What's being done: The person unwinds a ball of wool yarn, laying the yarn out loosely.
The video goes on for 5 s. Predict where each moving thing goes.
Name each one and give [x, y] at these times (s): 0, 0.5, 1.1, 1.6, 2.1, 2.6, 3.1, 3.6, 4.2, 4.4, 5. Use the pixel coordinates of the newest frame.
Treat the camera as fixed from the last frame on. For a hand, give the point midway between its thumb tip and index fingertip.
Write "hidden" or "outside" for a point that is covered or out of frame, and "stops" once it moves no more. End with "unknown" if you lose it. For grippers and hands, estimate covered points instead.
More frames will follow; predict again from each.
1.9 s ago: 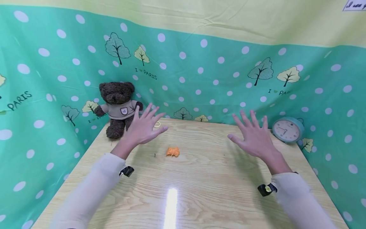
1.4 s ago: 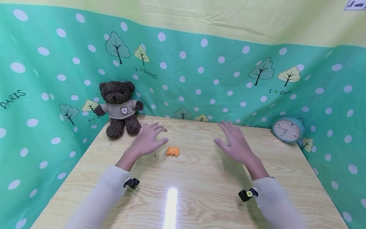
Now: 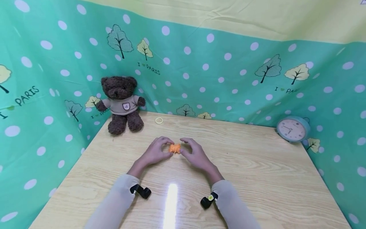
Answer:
small orange yarn ball: [175, 149] [176, 148] [177, 148] [177, 149] [181, 147] [180, 145] [178, 145] [177, 144] [176, 138] stops
left hand: [171, 150] [171, 149] [173, 150] [173, 150] [176, 149] [174, 147] [173, 147] [172, 145] [171, 140] stops
right hand: [178, 145] [175, 149] [175, 151] [179, 147] [189, 142] [200, 142] [207, 143] [213, 140] [224, 137] [225, 137] [232, 136]

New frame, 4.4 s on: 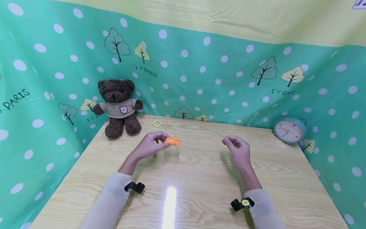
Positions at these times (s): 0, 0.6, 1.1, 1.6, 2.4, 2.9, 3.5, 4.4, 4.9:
left hand: [168, 143] [167, 141] [167, 141] [165, 140] [164, 139] stops
right hand: [223, 139] [230, 138] [235, 138] [239, 139] [252, 139] [259, 140] [267, 140] [280, 145] [287, 147]

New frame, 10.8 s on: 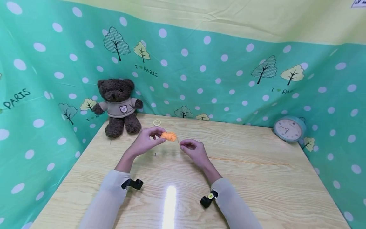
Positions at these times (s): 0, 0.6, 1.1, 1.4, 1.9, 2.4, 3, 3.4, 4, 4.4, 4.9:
right hand: [178, 146] [177, 147] [177, 149] [182, 147] [194, 141] [204, 140] [214, 136] [220, 135] [230, 133] [238, 131] [248, 130]

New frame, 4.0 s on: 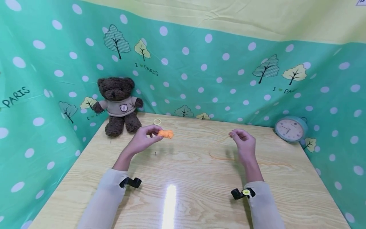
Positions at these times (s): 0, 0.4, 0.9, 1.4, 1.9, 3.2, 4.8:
right hand: [231, 132] [239, 131] [250, 130] [261, 133] [270, 136] [288, 146] unknown

